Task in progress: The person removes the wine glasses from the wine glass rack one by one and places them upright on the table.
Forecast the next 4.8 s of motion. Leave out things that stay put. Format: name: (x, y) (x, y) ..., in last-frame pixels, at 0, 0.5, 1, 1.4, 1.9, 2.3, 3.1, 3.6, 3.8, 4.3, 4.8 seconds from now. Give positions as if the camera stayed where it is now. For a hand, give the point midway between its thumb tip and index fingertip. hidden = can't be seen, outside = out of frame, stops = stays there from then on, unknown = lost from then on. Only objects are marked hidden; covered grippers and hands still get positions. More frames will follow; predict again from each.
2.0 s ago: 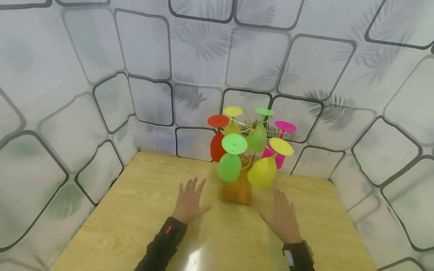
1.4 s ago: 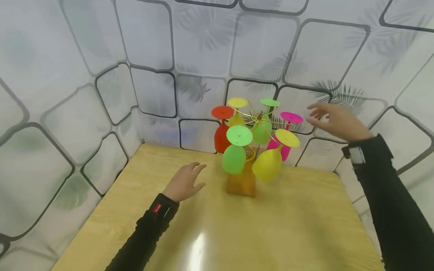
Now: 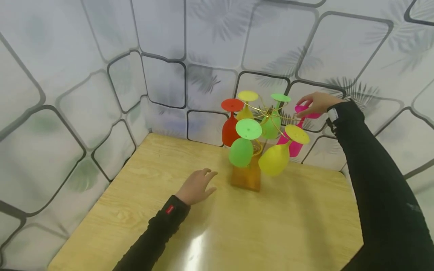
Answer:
pink plastic wine glass: (296, 135) (284, 127) (300, 127) (327, 143) (332, 186) (284, 199) (235, 172) (227, 174) (227, 176) (225, 183) (230, 196)
left hand: (217, 180) (214, 179) (210, 179) (217, 181) (220, 183) (219, 186) (219, 174) (222, 164) (227, 168) (229, 178) (234, 189)
right hand: (295, 111) (286, 105) (298, 105) (327, 122) (331, 166) (287, 183) (260, 188) (245, 195) (240, 194) (249, 192) (252, 191)

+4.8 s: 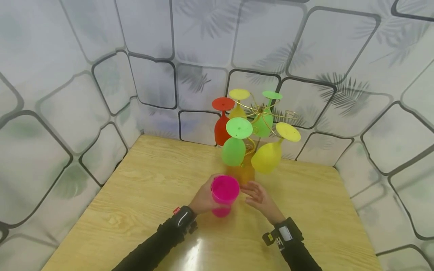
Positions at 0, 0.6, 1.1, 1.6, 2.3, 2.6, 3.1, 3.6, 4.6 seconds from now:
left hand: (228, 189) (232, 192) (222, 179) (210, 142) (225, 104) (229, 102) (232, 102) (232, 97) (240, 106)
right hand: (246, 191) (246, 191) (248, 192) (248, 202) (268, 190) (268, 192) stops

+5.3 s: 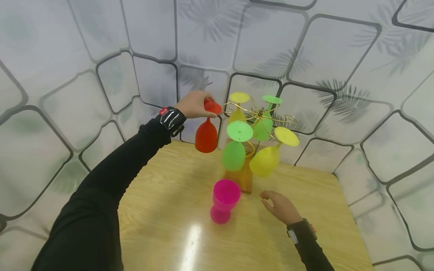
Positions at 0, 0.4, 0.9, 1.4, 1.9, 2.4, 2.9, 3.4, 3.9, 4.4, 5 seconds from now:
red plastic wine glass: (207, 130) (192, 146) (193, 155) (182, 132) (179, 138) (196, 147) (206, 148) (263, 164) (265, 197) (252, 202) (250, 202)
left hand: (216, 111) (201, 126) (176, 138) (164, 154) (177, 168) (190, 176) (192, 171) (190, 170) (192, 171) (190, 171) (204, 154)
right hand: (261, 199) (257, 200) (259, 202) (257, 201) (247, 183) (203, 138) (208, 134) (270, 152) (267, 188) (253, 193) (252, 194)

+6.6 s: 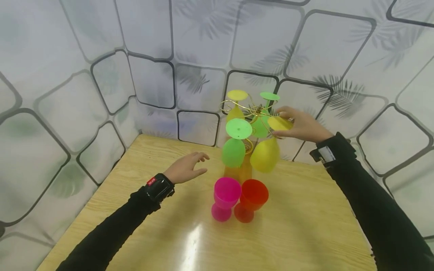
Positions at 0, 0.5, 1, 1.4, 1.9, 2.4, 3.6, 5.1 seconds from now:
yellow plastic wine glass: (269, 148) (264, 139) (291, 145) (305, 161) (282, 155) (277, 143) (210, 146) (198, 193)
left hand: (208, 165) (206, 167) (207, 169) (209, 170) (208, 170) (210, 163) (210, 139) (200, 186)
right hand: (274, 124) (269, 116) (296, 123) (311, 138) (316, 148) (287, 171) (263, 170) (292, 163)

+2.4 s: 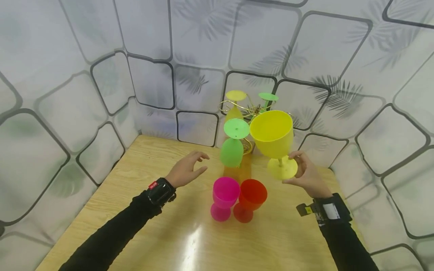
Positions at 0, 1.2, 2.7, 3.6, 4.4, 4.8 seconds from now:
yellow plastic wine glass: (275, 142) (208, 145) (197, 192) stops
left hand: (208, 163) (208, 138) (199, 186) (184, 149) (201, 150) (200, 147)
right hand: (285, 170) (261, 170) (291, 163) (291, 158) (238, 127) (229, 130)

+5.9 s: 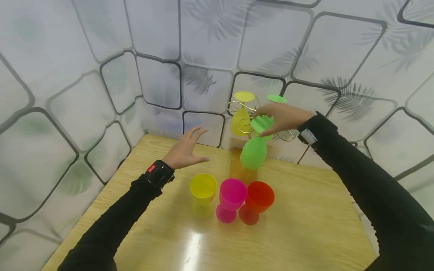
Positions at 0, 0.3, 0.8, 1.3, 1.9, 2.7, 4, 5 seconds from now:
green plastic wine glass: (256, 147) (258, 152) (245, 151) (227, 149) (226, 147) (179, 139) (192, 162) (192, 157)
left hand: (209, 144) (210, 145) (205, 146) (213, 145) (220, 135) (179, 133) (191, 157) (225, 161)
right hand: (256, 128) (260, 131) (274, 136) (259, 166) (245, 176) (257, 171) (263, 173) (268, 165)

